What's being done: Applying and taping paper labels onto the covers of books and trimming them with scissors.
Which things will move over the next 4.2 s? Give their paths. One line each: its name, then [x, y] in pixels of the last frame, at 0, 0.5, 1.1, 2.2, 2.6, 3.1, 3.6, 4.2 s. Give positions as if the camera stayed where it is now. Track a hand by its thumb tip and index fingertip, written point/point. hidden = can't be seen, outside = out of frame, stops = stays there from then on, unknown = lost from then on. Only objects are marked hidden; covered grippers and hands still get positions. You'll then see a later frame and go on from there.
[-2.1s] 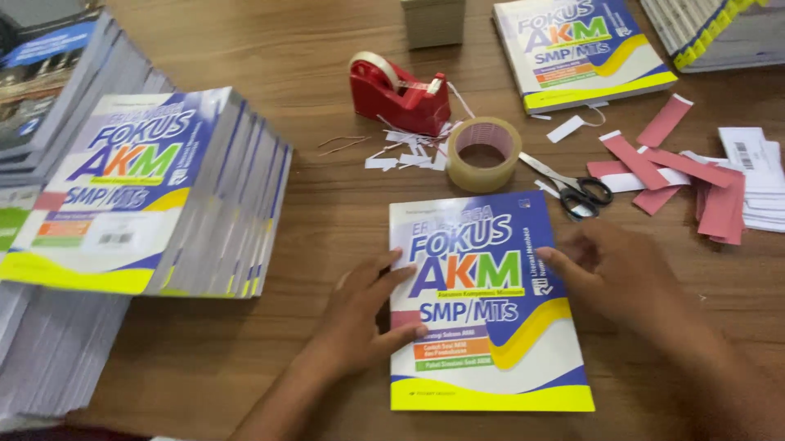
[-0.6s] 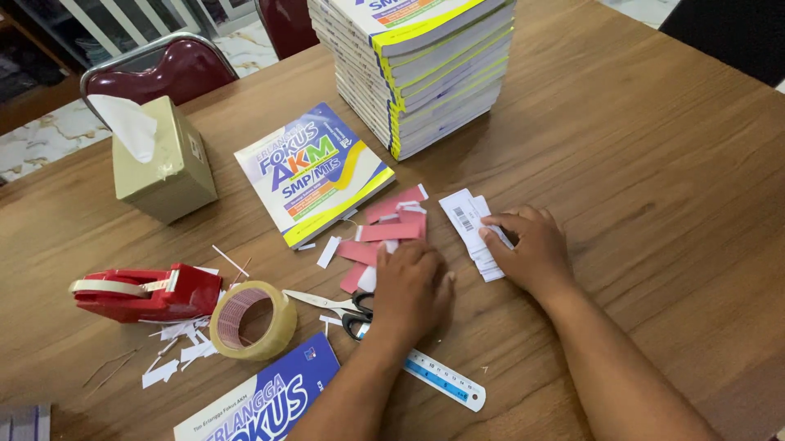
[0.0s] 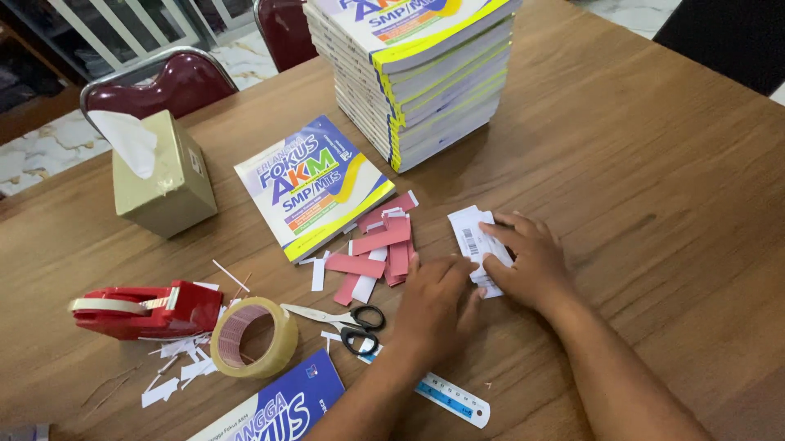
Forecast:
white barcode label: [472, 238] [475, 231] [478, 228] [414, 337] [291, 415] outside [53, 429] outside
black-handled scissors: [337, 322] [337, 322] [337, 322] [337, 322] [337, 322] [363, 309] [267, 297] [222, 366]
left hand: [478, 290]/[475, 260] [472, 244]/[458, 215] [473, 251]/[461, 214] [412, 365]/[401, 314] [297, 402]/[265, 403] outside/[195, 421] [85, 408]/[63, 361] [60, 435]/[81, 413]
right hand: [486, 254]/[480, 225] [486, 252]/[486, 216] [487, 251]/[489, 219] [438, 332]/[433, 299] [387, 363]/[382, 332] [378, 330]/[385, 335] [244, 397]/[270, 342] outside/[235, 405]

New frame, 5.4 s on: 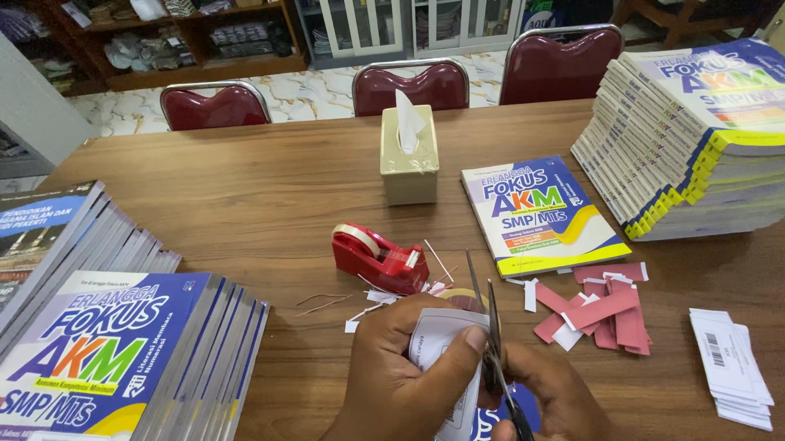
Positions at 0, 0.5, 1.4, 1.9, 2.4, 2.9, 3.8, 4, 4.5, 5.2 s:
white barcode label: [446, 361] [441, 364] [442, 305] [399, 346] [395, 335] [395, 342] [387, 337] [388, 339] [426, 354] [426, 363]
black-handled scissors: [493, 345] [495, 352] [523, 339] [486, 349] [482, 352] [484, 350] [477, 354] [478, 354] [506, 348] [508, 352]
left hand: [472, 343]/[476, 326] [468, 354]/[472, 340] [450, 348]/[411, 277] [456, 341]/[436, 296] [455, 342]/[461, 322] [454, 342]/[443, 305] [444, 328]/[441, 309] [445, 325]/[447, 312] [484, 353]/[480, 329] [482, 366]/[473, 323]
right hand: [493, 424]/[484, 392] [517, 425]/[523, 406] [534, 414]/[501, 387] [489, 435]/[482, 411] [486, 434]/[490, 417] [482, 434]/[490, 417] [475, 434]/[488, 418] [477, 432]/[489, 419] [502, 425]/[486, 379] [498, 426]/[483, 393]

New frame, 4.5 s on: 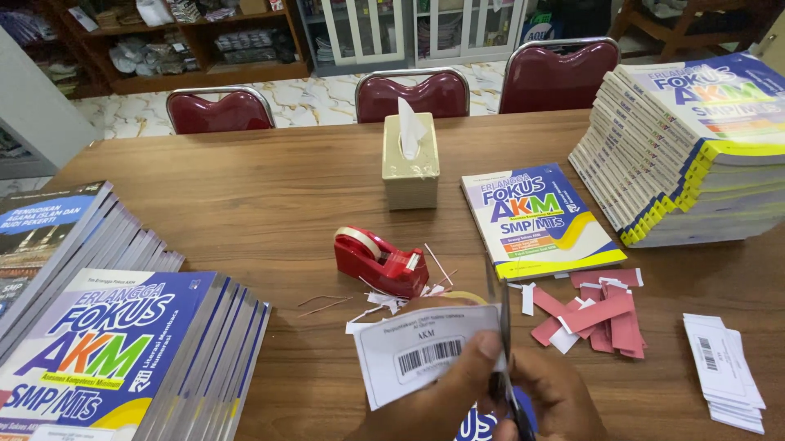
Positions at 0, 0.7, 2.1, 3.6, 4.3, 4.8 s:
white barcode label: [427, 352] [427, 360] [400, 288] [537, 352] [432, 340] [439, 345]
black-handled scissors: [504, 345] [506, 349] [488, 353] [680, 330] [508, 352] [507, 346]
left hand: [483, 350]/[479, 328] [481, 362]/[473, 322] [437, 340]/[437, 327] outside/[533, 294] [478, 339]/[455, 310] [487, 349]/[472, 320]
right hand: [500, 421]/[485, 378] [496, 422]/[481, 391] [485, 437]/[501, 419] [568, 364]/[566, 341] [489, 429]/[485, 342] [493, 423]/[469, 348]

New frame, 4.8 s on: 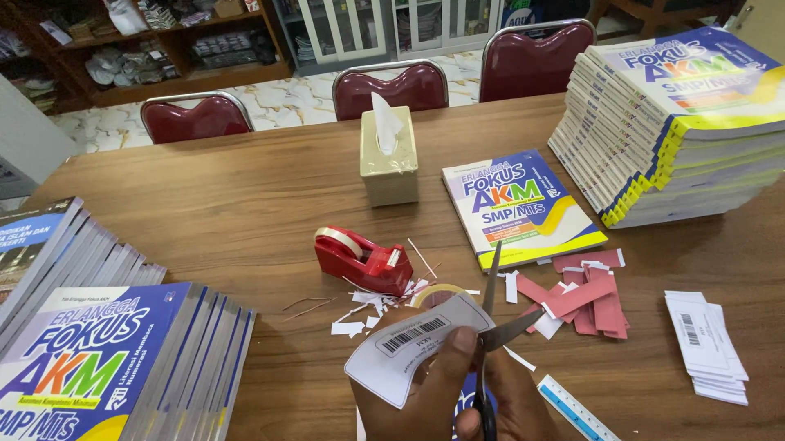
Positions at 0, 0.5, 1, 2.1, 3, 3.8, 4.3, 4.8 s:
white barcode label: [415, 343] [414, 343] [403, 331] [391, 322] [374, 331] [373, 323] [372, 320] [375, 325]
black-handled scissors: [485, 339] [485, 338] [476, 340] [464, 343] [456, 351] [462, 340] [460, 338] [503, 318]
left hand: [462, 344]/[448, 315] [462, 344]/[448, 313] [449, 337]/[423, 302] [439, 336]/[428, 312] [426, 329]/[418, 308] [426, 330]/[413, 304] [425, 328]/[412, 301] [428, 337]/[423, 305]
right hand: [469, 419]/[449, 343] [468, 416]/[447, 344] [465, 418]/[440, 351] [452, 421]/[448, 395] [440, 426]/[461, 411] [455, 422]/[465, 406] [451, 418]/[466, 405] [464, 380]/[468, 361]

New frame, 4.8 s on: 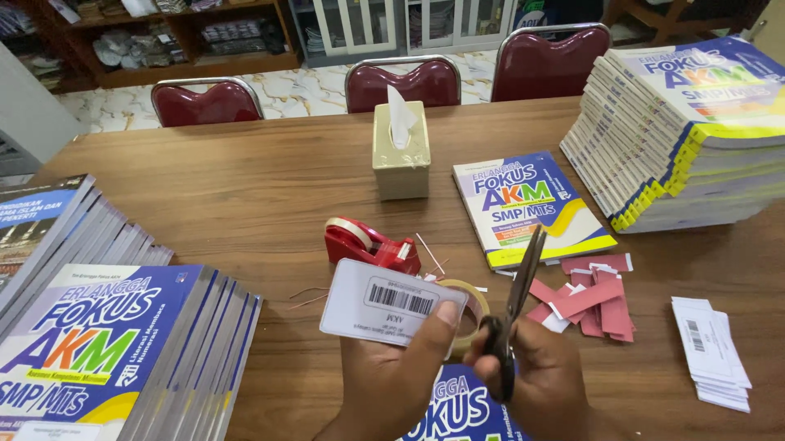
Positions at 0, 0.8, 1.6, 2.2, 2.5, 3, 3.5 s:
white barcode label: [392, 306] outside outside outside stops
black-handled scissors: [513, 309] [492, 395] [480, 400] stops
roll of clear packing tape: [462, 316] [462, 316] [462, 316] [462, 316] [462, 316] [462, 316] [455, 300]
left hand: [444, 320]/[439, 289] outside outside outside outside outside outside/[422, 434]
right hand: [473, 366]/[477, 349] [520, 433]/[520, 403] outside outside outside [502, 408]/[500, 358] [473, 340]/[473, 323]

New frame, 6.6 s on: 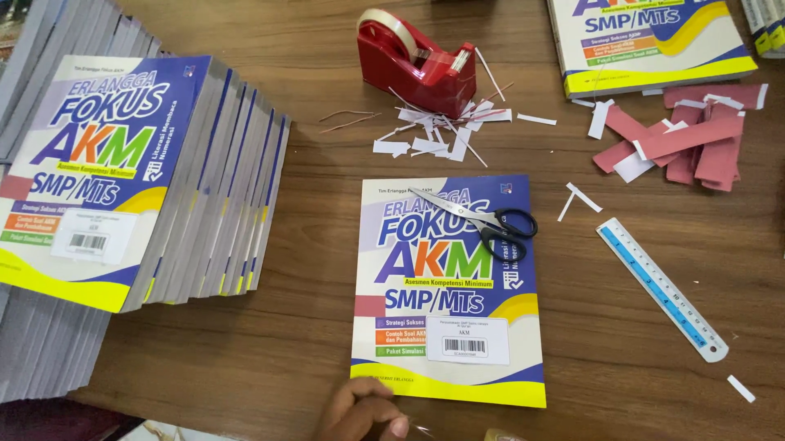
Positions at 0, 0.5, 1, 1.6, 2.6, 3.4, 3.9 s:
roll of clear packing tape: hidden hidden hidden [577, 356] [563, 344] [600, 350] [600, 350]
left hand: [406, 424]/[399, 429] [426, 405]/[420, 400] [425, 359]/[421, 363] [427, 335]/[418, 316] [428, 333]/[425, 322] [422, 362]/[407, 313] [423, 362]/[426, 326]

